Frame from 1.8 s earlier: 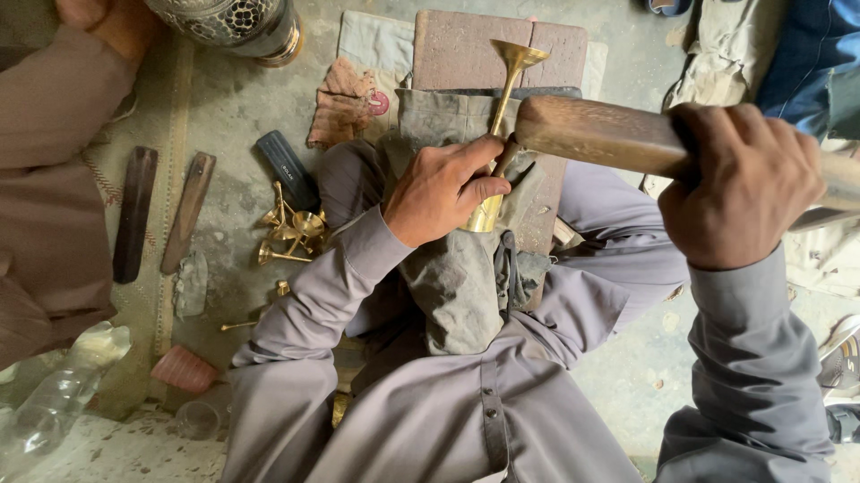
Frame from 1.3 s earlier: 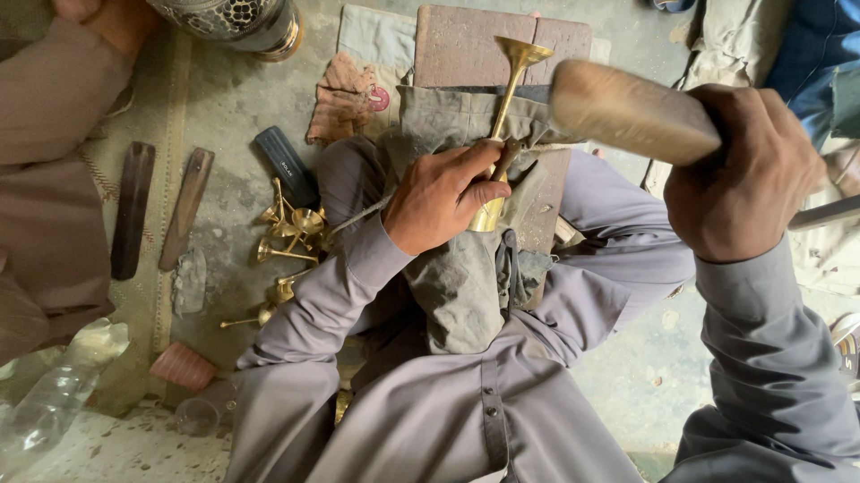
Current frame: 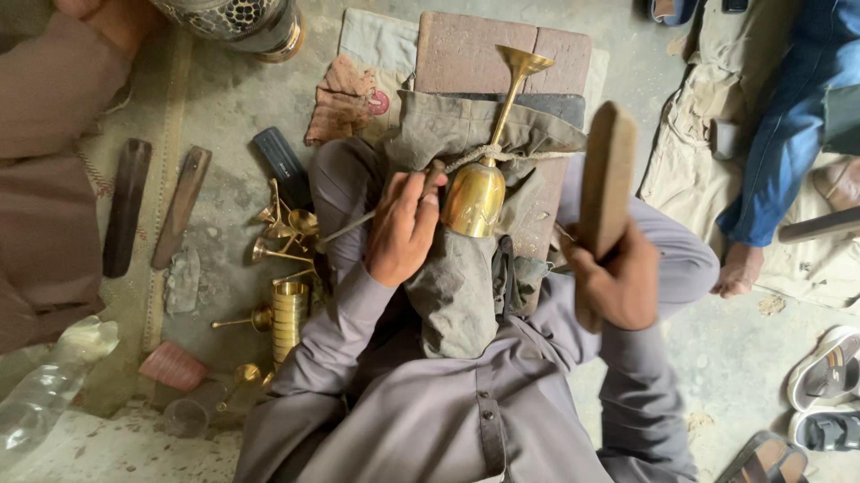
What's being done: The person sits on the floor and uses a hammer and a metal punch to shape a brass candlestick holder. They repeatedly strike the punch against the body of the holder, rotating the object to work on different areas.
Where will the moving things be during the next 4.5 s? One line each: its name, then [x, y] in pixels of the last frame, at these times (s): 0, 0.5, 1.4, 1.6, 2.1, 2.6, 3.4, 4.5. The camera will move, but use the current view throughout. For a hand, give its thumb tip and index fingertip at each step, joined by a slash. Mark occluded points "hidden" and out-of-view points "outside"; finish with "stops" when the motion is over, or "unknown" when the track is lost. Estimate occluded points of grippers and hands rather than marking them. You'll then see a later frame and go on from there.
wooden mallet stick: [603, 212] [512, 173] [584, 217] [619, 204] [680, 164] [645, 201] [669, 238] [612, 234]
metal punch: [431, 178] [433, 188] [419, 183] [447, 163] [477, 165] [549, 183] [550, 198] [549, 200]
brass goblet: [494, 141] [475, 127] [483, 125] stops
left hand: [433, 193]/[437, 176] [448, 206]/[437, 181] [439, 191]/[425, 183] [472, 189]/[454, 164] [493, 189]/[480, 155] [530, 205]/[562, 164] [524, 221]/[550, 188] [520, 216]/[552, 189]
right hand: [569, 240]/[584, 220] [461, 226]/[503, 174] [542, 240]/[571, 214] [580, 247]/[605, 207] [639, 208]/[679, 178] [656, 237]/[672, 214] [627, 265]/[661, 232] [630, 261]/[651, 230]

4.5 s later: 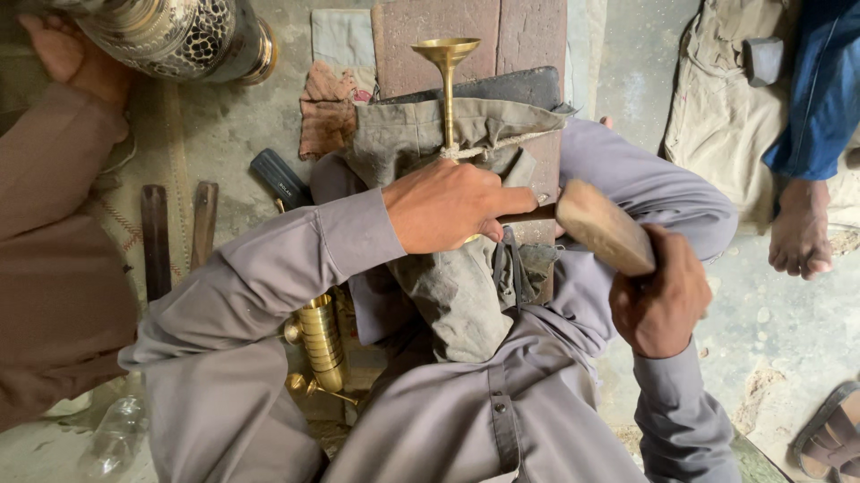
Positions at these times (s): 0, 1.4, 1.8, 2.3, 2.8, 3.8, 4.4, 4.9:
wooden mallet stick: [611, 232] [694, 232] [612, 245] [684, 243] [594, 273] [535, 277] stops
metal punch: [529, 213] [528, 222] [522, 233] [413, 177] [443, 152] [461, 195] [399, 221] [432, 284]
brass goblet: [449, 140] [449, 140] [449, 140] [449, 140] [449, 140] [525, 235] [469, 137] [435, 149]
thin rope loop: [460, 153] [460, 153] [460, 153] [460, 153] [460, 153] [526, 223] [462, 172] [457, 249]
left hand: [501, 234]/[530, 202] [495, 231]/[541, 209] [476, 219]/[525, 225] [416, 199]/[407, 178] [441, 166]/[433, 151] [455, 211]/[453, 188] [408, 230]/[404, 213] [427, 275]/[428, 260]
right hand: [633, 262]/[653, 227] [626, 267]/[651, 238] [640, 271]/[652, 243] [653, 276]/[678, 254] [585, 287]/[619, 246] [608, 242]/[554, 195] [449, 224]/[489, 153] [451, 250]/[509, 203]

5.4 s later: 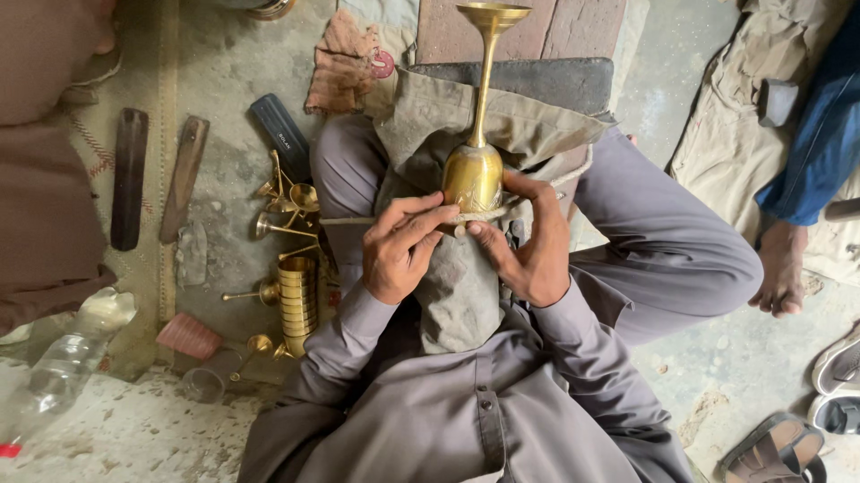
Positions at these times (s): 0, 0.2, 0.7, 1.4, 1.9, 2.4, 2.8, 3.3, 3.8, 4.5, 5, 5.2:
wooden mallet stick: [555, 276] [555, 276] [555, 276] [555, 276] [555, 276] [565, 266] [711, 222] [634, 175] [649, 185] [631, 187] [654, 239] [701, 195]
metal punch: [449, 229] [451, 234] [396, 24] [367, 65] [347, 87] [425, 171] [479, 186] [478, 192] hidden hidden [465, 190] [531, 195]
thin rope loop: [473, 217] [473, 217] [574, 175] stops
dark flat slab: [535, 81] [535, 81] [519, 75] [512, 99] [529, 97] stops
left hand: [439, 228]/[450, 204] [443, 229]/[449, 210] [395, 39]/[414, 49] [370, 80]/[397, 75] [352, 110]/[357, 94] [450, 192]/[433, 170] [500, 201]/[488, 166] [496, 200]/[482, 175] [493, 202]/[484, 178] [496, 204]/[483, 181] [494, 198]/[488, 173] [524, 216]/[536, 180]
right hand: [467, 228]/[516, 168] [473, 225]/[536, 142] [562, 43]/[574, 49] [569, 64]/[558, 60] [658, 131]/[670, 104] [561, 257]/[577, 232] [658, 280]/[706, 263] [710, 191]/[710, 140] [725, 195]/[733, 129] [714, 197]/[715, 133] [723, 229]/[733, 201] [722, 229]/[740, 199]

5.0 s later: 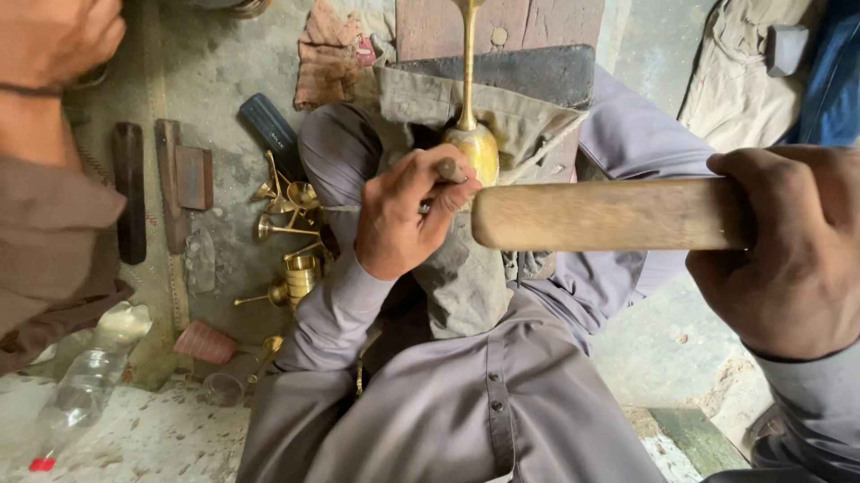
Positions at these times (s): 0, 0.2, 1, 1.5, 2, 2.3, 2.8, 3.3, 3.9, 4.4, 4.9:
wooden mallet stick: [645, 215] [697, 162] [689, 174] [670, 211] [735, 231] [657, 248] [630, 264] [680, 259] [640, 264] [684, 265] [616, 256]
metal punch: [445, 174] [516, 175] [534, 174] [530, 166] [546, 184] [553, 202] [552, 219] [545, 201] [542, 218] [543, 210] [536, 218]
left hand: [476, 181]/[467, 155] [510, 198]/[519, 159] [518, 196]/[536, 160] [515, 192]/[532, 154] [518, 205]/[552, 172] [509, 197]/[562, 194] [504, 203]/[550, 207] [505, 209]/[571, 188] [502, 218]/[558, 213] [501, 211]/[560, 202] [497, 209]/[560, 209]
right hand: [725, 198]/[734, 167] [725, 197]/[743, 163] [697, 200]/[714, 174] [621, 254]/[669, 244] [631, 268]/[682, 230] [617, 270]/[657, 235] [608, 276]/[620, 265] [643, 267]/[685, 260] [618, 275]/[648, 257] [639, 271]/[678, 261] [639, 268]/[660, 255]

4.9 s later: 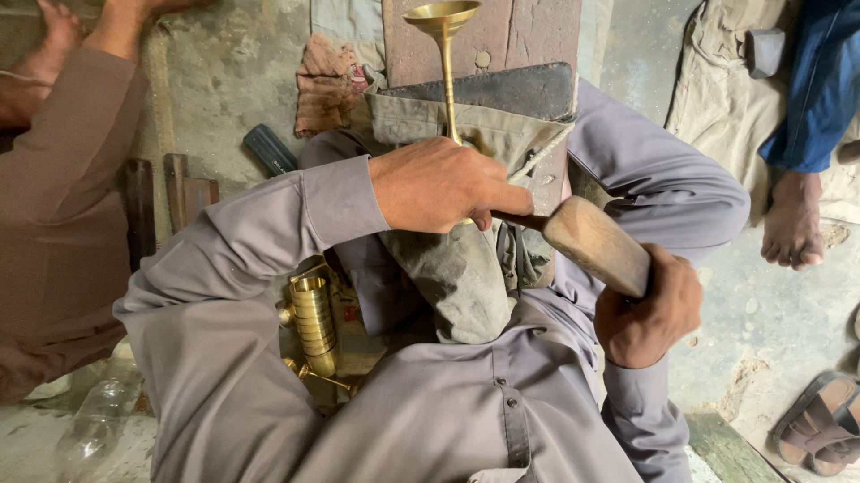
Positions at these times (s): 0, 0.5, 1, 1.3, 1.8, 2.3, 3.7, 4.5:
wooden mallet stick: [603, 250] [608, 243] [692, 279] [733, 297] [626, 226] [702, 190] [623, 157] [614, 132]
metal punch: [521, 219] [521, 223] [519, 218] [517, 223] [493, 210] [444, 169] [452, 169] [456, 166]
left hand: [484, 214]/[543, 208] [480, 214]/[524, 212] [480, 214]/[521, 207] [475, 215]/[518, 214] [468, 204]/[494, 202] [465, 198]/[452, 171] [454, 189]/[453, 157] [479, 185]/[471, 144]
right hand: [631, 262]/[649, 246] [631, 259]/[650, 243] [630, 257]/[684, 254] [641, 266]/[691, 251] [656, 262]/[672, 237] [669, 220]/[715, 194] [687, 162]/[684, 118] [682, 134]/[677, 98]

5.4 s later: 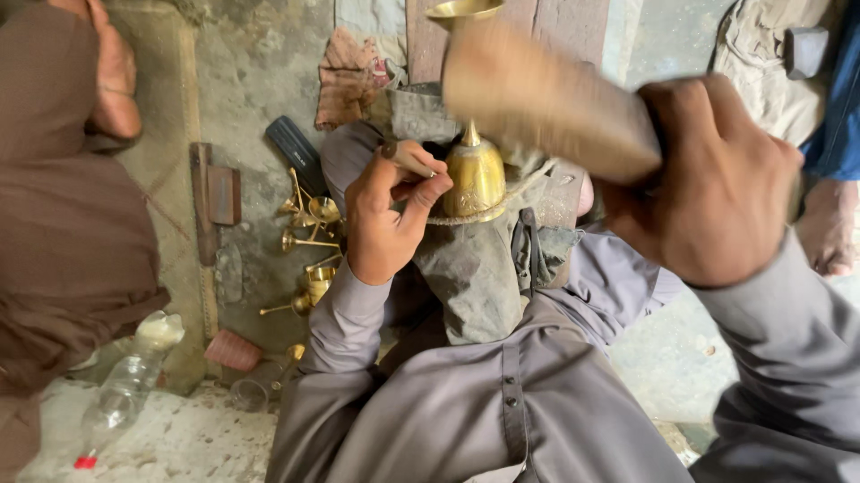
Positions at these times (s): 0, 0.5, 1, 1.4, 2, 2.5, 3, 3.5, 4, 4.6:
wooden mallet stick: [585, 114] [600, 107] [615, 100] [627, 95] [610, 143] [613, 138] [622, 125] [648, 96] [620, 167] [632, 170]
metal punch: [410, 162] [408, 189] [378, 179] [446, 171] hidden hidden [459, 174] [459, 176] hidden hidden
left hand: [448, 180]/[434, 169] [423, 208]/[414, 189] [417, 188]/[394, 166] [478, 186]/[461, 153] [479, 184]/[463, 161] [480, 184]/[466, 162] [483, 189]/[471, 159] [483, 187]/[471, 163] [483, 190]/[476, 162] [483, 210]/[471, 182]

